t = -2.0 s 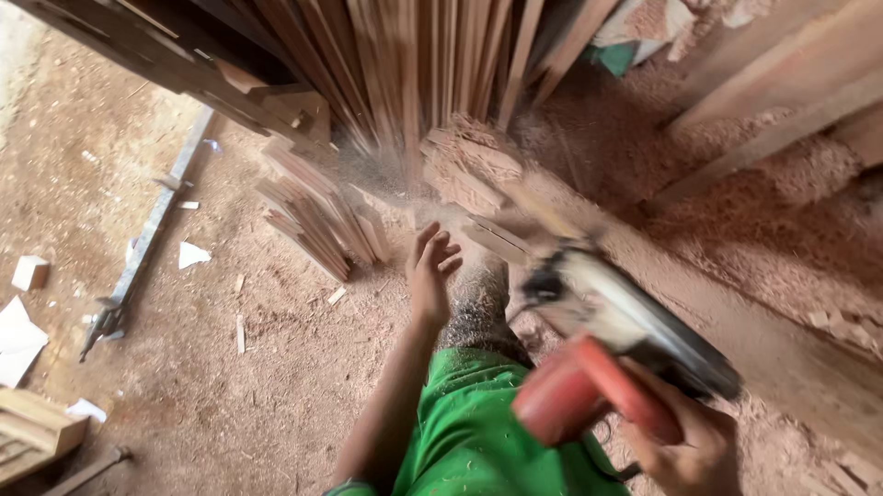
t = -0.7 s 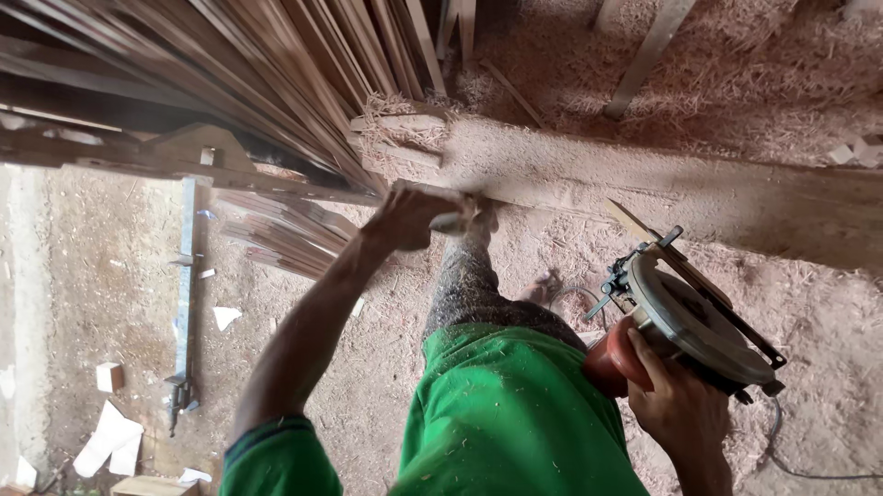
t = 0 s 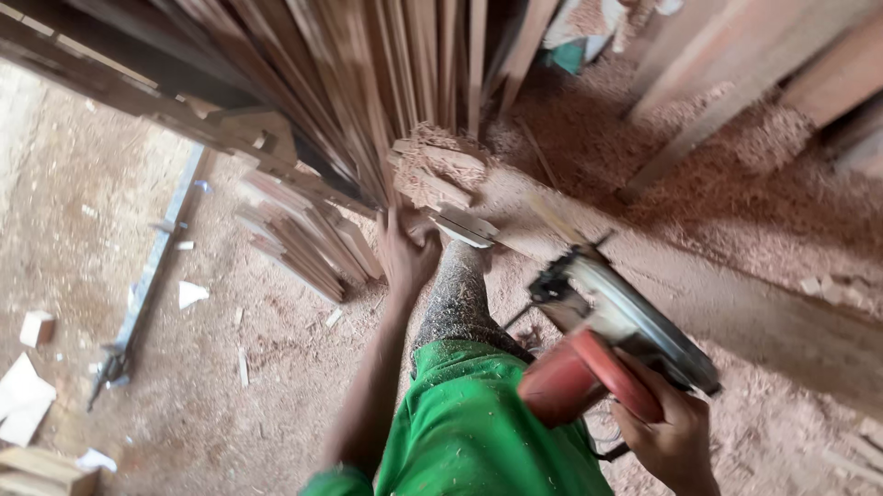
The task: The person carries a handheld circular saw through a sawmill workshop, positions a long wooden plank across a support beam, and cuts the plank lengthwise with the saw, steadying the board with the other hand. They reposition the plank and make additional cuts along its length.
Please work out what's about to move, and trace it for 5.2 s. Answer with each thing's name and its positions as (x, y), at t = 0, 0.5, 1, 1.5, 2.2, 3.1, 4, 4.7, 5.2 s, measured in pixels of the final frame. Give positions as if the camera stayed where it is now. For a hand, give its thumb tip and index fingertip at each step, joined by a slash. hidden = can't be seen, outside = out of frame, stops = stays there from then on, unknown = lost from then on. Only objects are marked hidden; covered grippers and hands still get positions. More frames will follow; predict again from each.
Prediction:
red and silver circular saw: (607, 338) (537, 285) (517, 274) (492, 261) (456, 243) (704, 395) (706, 429) (678, 380) (672, 366)
bundle of pale wooden planks: (462, 227) (462, 227) (462, 227) (462, 227) hidden (461, 235) (420, 235) (384, 347) (414, 405)
left hand: (426, 232)/(417, 204) (468, 261)/(451, 229) (455, 254)/(448, 230) (427, 245)/(424, 222) (399, 226)/(396, 204) (484, 257)/(426, 219) (460, 276)/(408, 206) (393, 380)/(395, 356) (402, 402)/(427, 402)
right hand: (615, 400)/(626, 354) (561, 335)/(559, 313) (541, 323)/(539, 306) (511, 309)/(515, 296) (469, 290)/(470, 274) (670, 431)/(689, 393) (658, 464)/(673, 420) (639, 410)/(633, 380) (641, 408)/(632, 371)

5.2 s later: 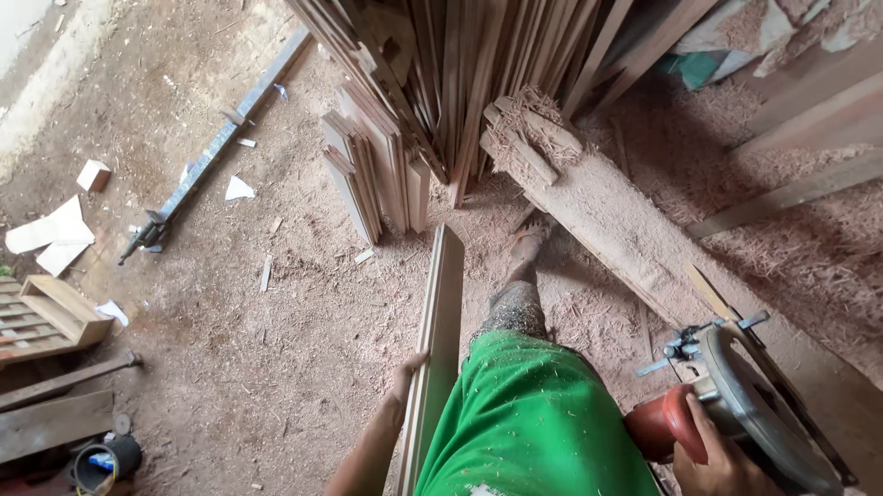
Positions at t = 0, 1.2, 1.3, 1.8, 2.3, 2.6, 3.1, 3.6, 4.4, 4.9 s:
red and silver circular saw: (738, 406) (715, 450) (717, 441) (627, 294) (610, 272) (603, 262) (582, 236) (558, 208) (578, 228) (746, 457)
bundle of pale wooden planks: (435, 358) (552, 207) (547, 203) (535, 193) (535, 193) (535, 193) (535, 193) hidden hidden (533, 189)
left hand: (428, 351)/(450, 359) (522, 178)/(566, 204) (515, 176)/(564, 198) (545, 235)/(542, 206) (545, 228)/(547, 194) (540, 221)/(543, 194) (522, 200)/(522, 174) (503, 180)/(503, 154) (507, 188)/(514, 162) (579, 179)/(527, 170)
right hand: (685, 437)/(691, 398) (671, 471)/(692, 444) (685, 466)/(709, 437) (631, 357)/(647, 317) (621, 330)/(625, 309) (612, 319)/(621, 304) (591, 291)/(601, 277) (568, 265)/(575, 252) (582, 282)/(592, 236) (679, 474)/(715, 441)

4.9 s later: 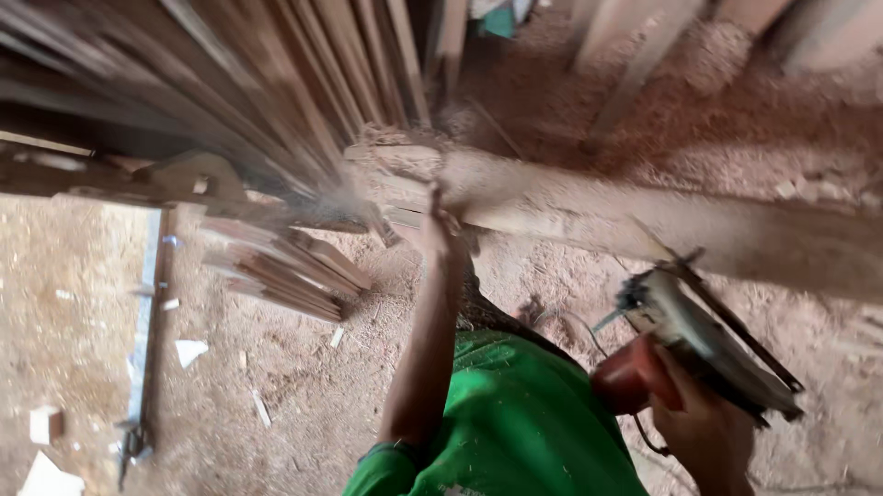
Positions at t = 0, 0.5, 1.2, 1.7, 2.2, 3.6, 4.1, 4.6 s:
red and silver circular saw: (690, 344) (690, 353) (660, 332) (509, 259) (493, 249) (419, 234) (418, 238) (653, 318)
bundle of pale wooden planks: (414, 216) (444, 247) (432, 220) (412, 212) (412, 212) hidden hidden (429, 221)
left hand: (436, 194)/(396, 206) (427, 270)/(436, 235) (412, 220)/(440, 203) (443, 245)/(409, 218) (424, 247)/(413, 218) (365, 232)/(354, 212) (349, 245)/(321, 207) (466, 232)/(407, 216)
right hand: (654, 389)/(659, 347) (647, 406)/(641, 357) (646, 377)/(649, 338) (536, 307)/(519, 268) (533, 296)/(530, 281) (446, 272)/(443, 262) (461, 293)/(435, 254) (635, 363)/(635, 323)

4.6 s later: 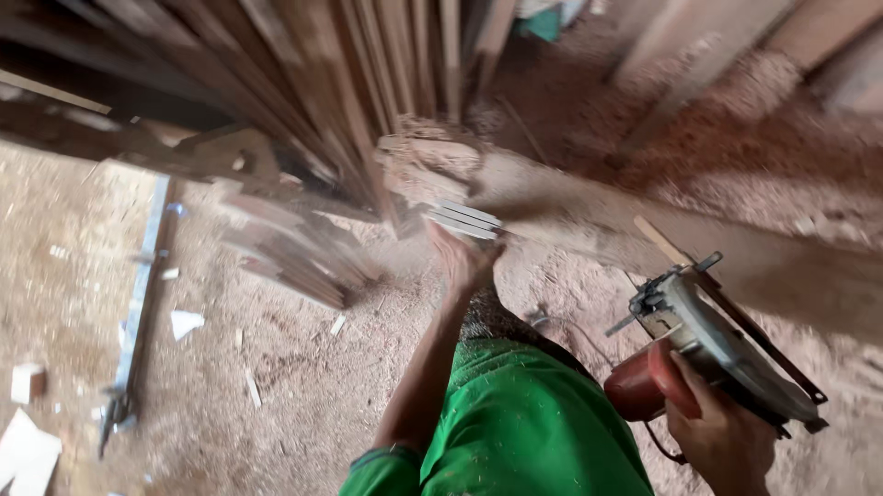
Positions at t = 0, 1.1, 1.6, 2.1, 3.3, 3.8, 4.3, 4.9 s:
red and silver circular saw: (697, 351) (747, 418) (756, 432) outside outside outside outside outside
bundle of pale wooden planks: (464, 223) (481, 255) (255, 336) (477, 293) (728, 244) (736, 254) (676, 294) (743, 259)
left hand: (501, 239)/(442, 215) (516, 291)/(443, 192) (155, 434)/(77, 318) (352, 295)/(384, 260) (711, 201)/(692, 196) (709, 198)/(653, 190) (635, 259)/(616, 256) (732, 272)/(707, 277)
right hand: (672, 395)/(677, 354) (690, 446)/(712, 398) (694, 454)/(720, 405) outside/(758, 469) outside outside outside outside

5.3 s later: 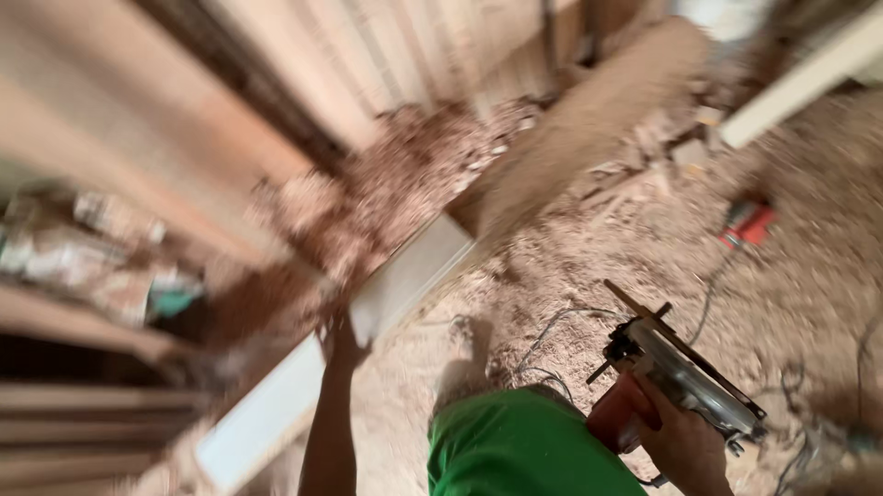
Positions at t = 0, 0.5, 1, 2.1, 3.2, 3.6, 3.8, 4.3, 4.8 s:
red and silver circular saw: (665, 383) (640, 396) (596, 386) (413, 410) (483, 408) (545, 422) (560, 405) (556, 368) (559, 382)
bundle of pale wooden planks: (335, 351) (412, 270) stops
left hand: (377, 334)/(342, 290) (459, 306)/(427, 260) outside (409, 466)/(428, 427) (474, 479)/(508, 437) (530, 463)/(575, 429) (538, 438)/(593, 407) (534, 408)/(589, 399) (519, 338)/(515, 324)
right hand: (635, 420)/(639, 374) (605, 432)/(606, 389) (565, 437)/(551, 385) outside/(416, 484) outside (615, 474)/(626, 471) (603, 489)/(622, 465) (522, 412)/(529, 395) (507, 421)/(515, 371)

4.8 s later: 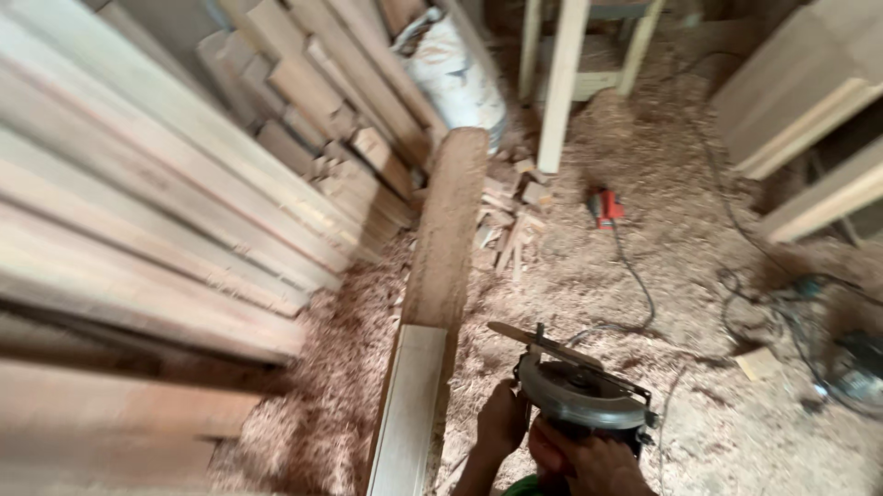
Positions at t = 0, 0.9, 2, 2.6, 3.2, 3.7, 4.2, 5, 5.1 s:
red and silver circular saw: (579, 402) (577, 443) (600, 407) (618, 417) (623, 419) (640, 424) (640, 423) (629, 431) (637, 436)
left hand: (525, 394)/(514, 386) (529, 415)/(526, 402) (545, 401)/(541, 392) (564, 413)/(558, 404) (570, 413)/(562, 403) (589, 396)/(580, 411) (583, 405)/(570, 409) (541, 373)/(581, 386) (544, 361)/(585, 367)
right hand: (571, 471)/(542, 422) (520, 494)/(525, 436) (549, 434)/(546, 401) (559, 438)/(559, 409) (567, 441)/(568, 414) (581, 443)/(584, 419) (583, 452)/(588, 424) (593, 483)/(573, 444) (603, 492)/(579, 447)

